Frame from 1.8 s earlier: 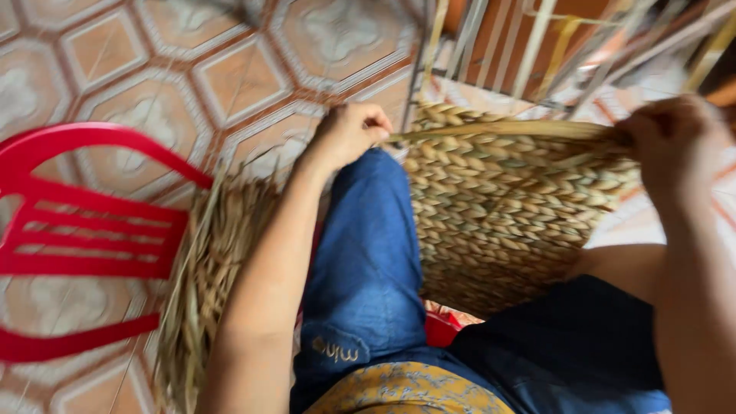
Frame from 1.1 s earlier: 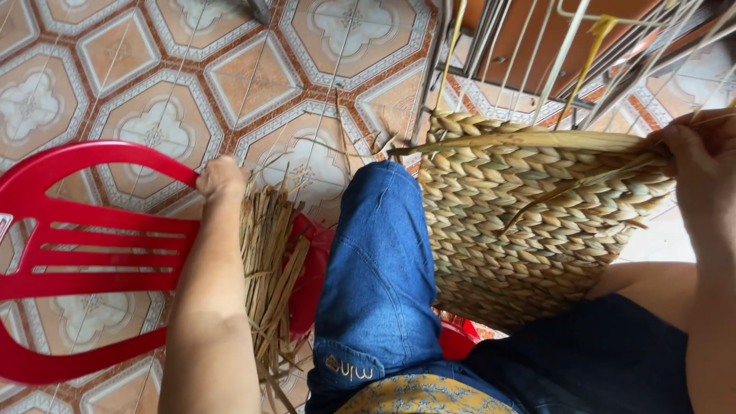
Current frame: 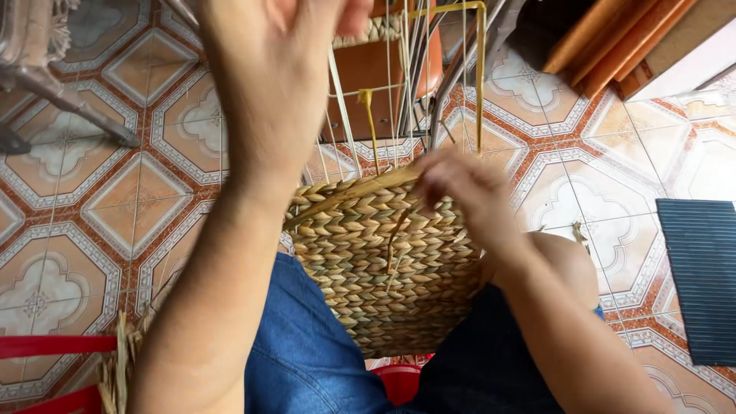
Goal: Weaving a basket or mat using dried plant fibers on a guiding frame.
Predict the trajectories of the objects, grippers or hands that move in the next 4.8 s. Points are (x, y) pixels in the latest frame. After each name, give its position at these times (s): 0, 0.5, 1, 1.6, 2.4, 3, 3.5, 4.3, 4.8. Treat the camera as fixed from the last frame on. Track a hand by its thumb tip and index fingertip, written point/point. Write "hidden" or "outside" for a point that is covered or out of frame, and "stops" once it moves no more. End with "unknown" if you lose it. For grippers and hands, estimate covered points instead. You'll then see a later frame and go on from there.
woven fiber panel on yellow wire frame: (385, 230) (377, 216) (377, 209) (376, 210) (382, 209) (382, 213) (384, 210) (382, 215) (384, 220)
thin pale reed strip: (412, 132) (491, 110) (455, 114) (457, 161) (455, 117) (454, 178) hidden hidden hidden
long golden dried fiber strand: (362, 187) (362, 187) (362, 187) (362, 187) (305, 206) (408, 182) (407, 182) (395, 132) (335, 187)
left hand: outside/(357, 1) (448, 215)/(433, 209) (445, 192)/(443, 192) (452, 173)/(452, 157) (425, 155)/(409, 154) (419, 134)/(429, 141) (397, 180)/(389, 165) (397, 170)/(410, 144) (411, 157)/(408, 165)
right hand: (436, 172)/(420, 174) (553, 36)/(535, 39) (445, 80)/(437, 83) (436, 109)/(435, 113) (430, 150)/(436, 150) (441, 151)/(440, 149) (434, 152)/(435, 147) (418, 164)/(421, 153) (425, 151)/(425, 151)

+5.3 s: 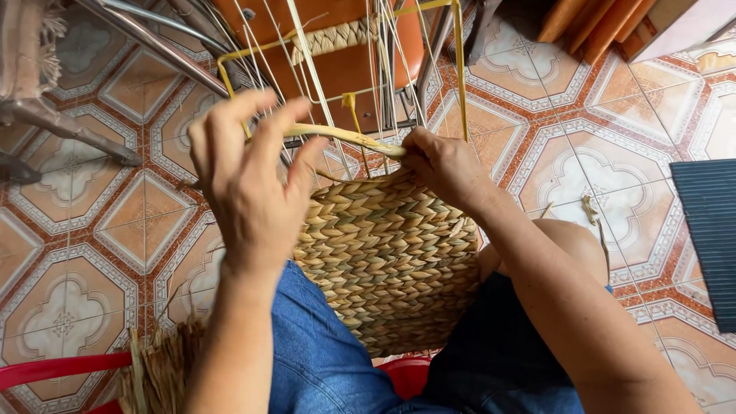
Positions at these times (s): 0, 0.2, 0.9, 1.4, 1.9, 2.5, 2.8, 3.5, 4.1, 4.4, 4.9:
long golden dried fiber strand: (333, 133) (332, 140) (301, 151) (340, 187) (321, 190) (358, 179) (349, 175) (297, 201) (346, 209) stops
left hand: (333, 142)/(321, 128) (394, 175)/(395, 165) (377, 174)/(358, 150) (301, 188)/(291, 178) (386, 189)/(382, 186) (348, 195)/(350, 194) (376, 195)/(369, 184) (379, 171)/(385, 170) (302, 192)/(306, 180) (173, 296)/(153, 290) (200, 372)/(187, 370)
right hand: (405, 158)/(410, 153) (409, 153)/(412, 147) (403, 161)/(398, 155) (406, 137)/(409, 142) (444, 112)/(433, 118) (420, 136)/(409, 134) (386, 168)/(382, 159) (387, 155)/(388, 153) (463, 97)/(453, 88) (495, 81)/(482, 82) (549, 69)/(535, 72)

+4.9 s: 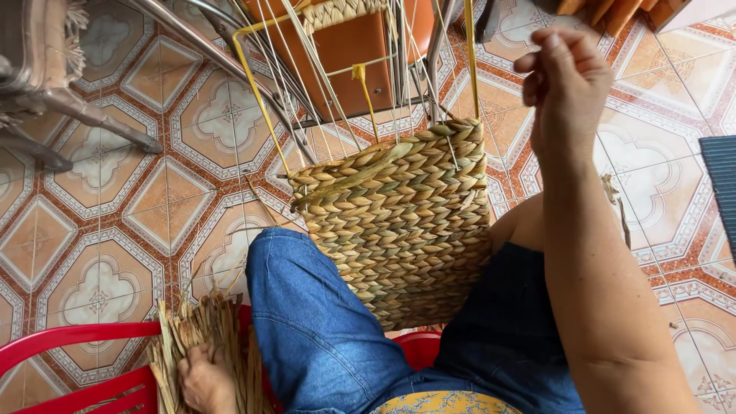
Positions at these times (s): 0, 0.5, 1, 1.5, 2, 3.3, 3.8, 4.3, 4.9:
woven fiber panel on yellow wire frame: (389, 184) (390, 187) (390, 189) (388, 192) (379, 191) (377, 194) (371, 192) (378, 194) (378, 192)
dried fiber strand with curled tip: hidden hidden (207, 342) (206, 351) (267, 196) (278, 216) (231, 237) (268, 225) (257, 230)
left hand: (219, 353)/(207, 351) (204, 351)/(203, 351) (211, 329)/(210, 320) (194, 299)/(200, 289) (359, 156)/(363, 139) (389, 171)/(376, 148) (323, 149)/(318, 149) (360, 133)/(350, 108) (331, 138)/(334, 134)
right hand: (554, 34)/(540, 38) (399, 135)/(391, 108) (399, 137)/(394, 124) (399, 132)/(395, 128) (407, 143)/(407, 140) (388, 119)/(396, 120) (365, 156)/(367, 143) (384, 128)/(390, 118) (382, 126)/(378, 120)

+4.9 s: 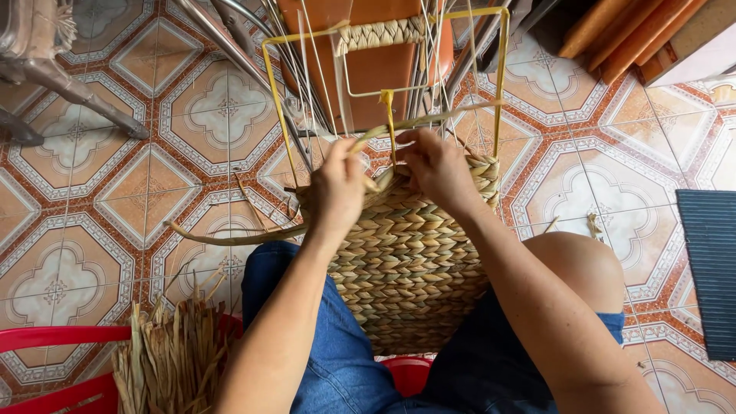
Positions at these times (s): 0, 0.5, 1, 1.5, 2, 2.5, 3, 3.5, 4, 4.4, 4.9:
woven fiber panel on yellow wire frame: (397, 213) (402, 212) (403, 215) (400, 214) (399, 217) (406, 223) (406, 226) (408, 226) (410, 230) (410, 222) (409, 220)
dried fiber strand with curled tip: (270, 237) (317, 187) (273, 193) (314, 89) (231, 82) (273, 204) (261, 219) (272, 210) (265, 244) (258, 248) (273, 241)
left hand: (359, 154)/(361, 150) (323, 212)/(310, 215) (370, 180)/(361, 170) (378, 160)/(381, 153) (321, 167)/(338, 149) (367, 199)/(353, 183) (356, 191)/(350, 182) (362, 167)/(366, 172) (345, 186)/(335, 139) (334, 193)/(324, 192) (356, 205)/(348, 185)
right hand: (410, 148)/(406, 142) (413, 151)/(410, 140) (394, 178)/(385, 157) (400, 161)/(400, 154) (396, 165)/(389, 163) (390, 161)/(394, 157) (372, 189)/(371, 178) (382, 177)/(385, 176) (379, 179)/(380, 173) (371, 175)/(374, 169) (376, 171)/(376, 160)

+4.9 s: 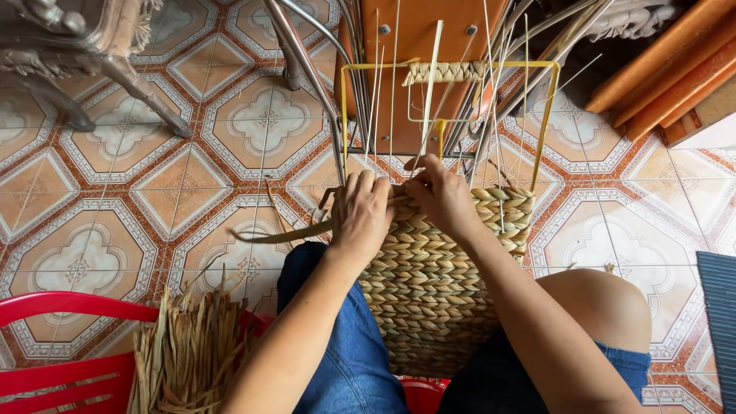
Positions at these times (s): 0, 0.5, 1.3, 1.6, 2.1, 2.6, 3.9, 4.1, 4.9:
dried fiber strand with curled tip: (305, 232) (287, 199) (288, 101) (276, 188) (302, 221) (347, 202) (294, 244) (290, 229) (353, 155)
left hand: (387, 209)/(383, 189) (384, 192)/(377, 182) (361, 176)/(381, 185) (382, 191)/(365, 173) (382, 220)/(371, 202) (357, 184)/(349, 183) (357, 194)/(346, 182) (359, 206)/(353, 187) (372, 179)/(367, 179)
right hand: (412, 179)/(413, 169) (391, 193)/(392, 180) (397, 183)/(394, 180) (395, 185)/(391, 184) (395, 183)/(398, 181) (378, 191)/(379, 179) (384, 178)/(389, 173) (384, 171)/(387, 159) (378, 174)/(382, 167)

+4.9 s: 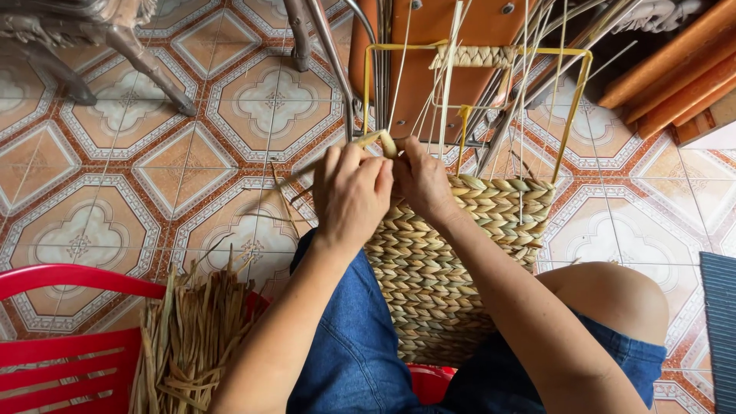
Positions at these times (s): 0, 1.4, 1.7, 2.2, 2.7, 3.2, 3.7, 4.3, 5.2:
woven fiber panel on yellow wire frame: (457, 219) (453, 220) (455, 219) (453, 218) (458, 222) (447, 231) (558, 278) (443, 281) (441, 250)
thin pale reed strip: (521, 206) (521, 206) (521, 206) (521, 206) (521, 206) (512, 217) outside (541, 247) (526, 213)
dried fiber strand with curled tip: (368, 140) (369, 187) (300, 65) (272, 113) (363, 182) (370, 208) (364, 249) (348, 234) (352, 214)
left hand: (388, 165)/(383, 165) (395, 169)/(393, 163) (390, 167)/(361, 114) (358, 168)/(344, 163) (346, 176)/(335, 176) (360, 171)/(356, 185) (302, 154)/(334, 152) (337, 180)/(335, 194) (337, 175)/(336, 179)
right hand: (393, 161)/(396, 154) (399, 149)/(396, 153) (386, 163)/(379, 156) (364, 176)/(372, 157) (397, 165)/(396, 152) (538, 231)/(526, 222) outside (561, 252)/(562, 229) (550, 232)/(548, 212)

